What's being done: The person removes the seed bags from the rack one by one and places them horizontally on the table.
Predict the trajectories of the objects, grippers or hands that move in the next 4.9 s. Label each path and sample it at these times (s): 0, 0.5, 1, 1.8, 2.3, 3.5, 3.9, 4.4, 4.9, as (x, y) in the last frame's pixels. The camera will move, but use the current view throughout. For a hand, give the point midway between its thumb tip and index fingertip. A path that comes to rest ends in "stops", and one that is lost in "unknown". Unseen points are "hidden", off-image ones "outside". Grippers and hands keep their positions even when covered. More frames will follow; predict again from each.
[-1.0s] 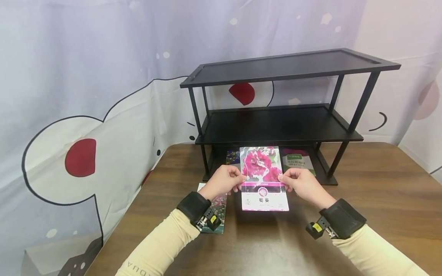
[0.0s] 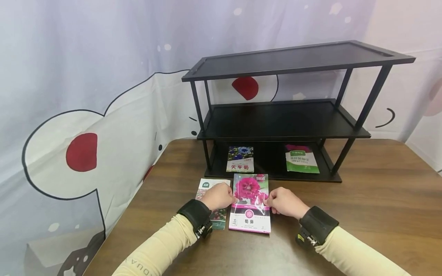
pink hollyhock seed bag: (251, 202) (249, 206) (249, 206) (251, 211) stops
blue cornflower seed bag: (240, 159) (240, 159) (240, 159) (240, 159) (238, 159) (240, 156) (246, 156) (259, 163) (270, 174)
left hand: (234, 203) (233, 205) (232, 205) (232, 192) (230, 159) (234, 156) (239, 160) (251, 169) (259, 180)
right hand: (271, 207) (268, 211) (266, 211) (266, 195) (256, 161) (254, 161) (260, 161) (275, 169) (286, 178)

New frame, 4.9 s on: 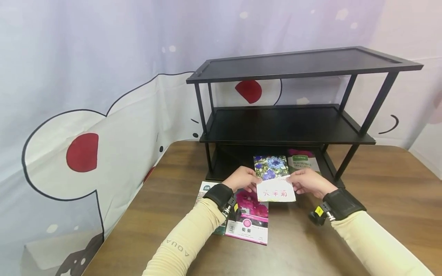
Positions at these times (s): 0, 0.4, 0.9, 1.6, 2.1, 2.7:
blue cornflower seed bag: (274, 179) (280, 185) (288, 193) (296, 212) (297, 220) hidden
left hand: (261, 184) (268, 190) (273, 198) (278, 217) (279, 223) unknown
right hand: (288, 183) (295, 190) (305, 199) (316, 220) (317, 228) unknown

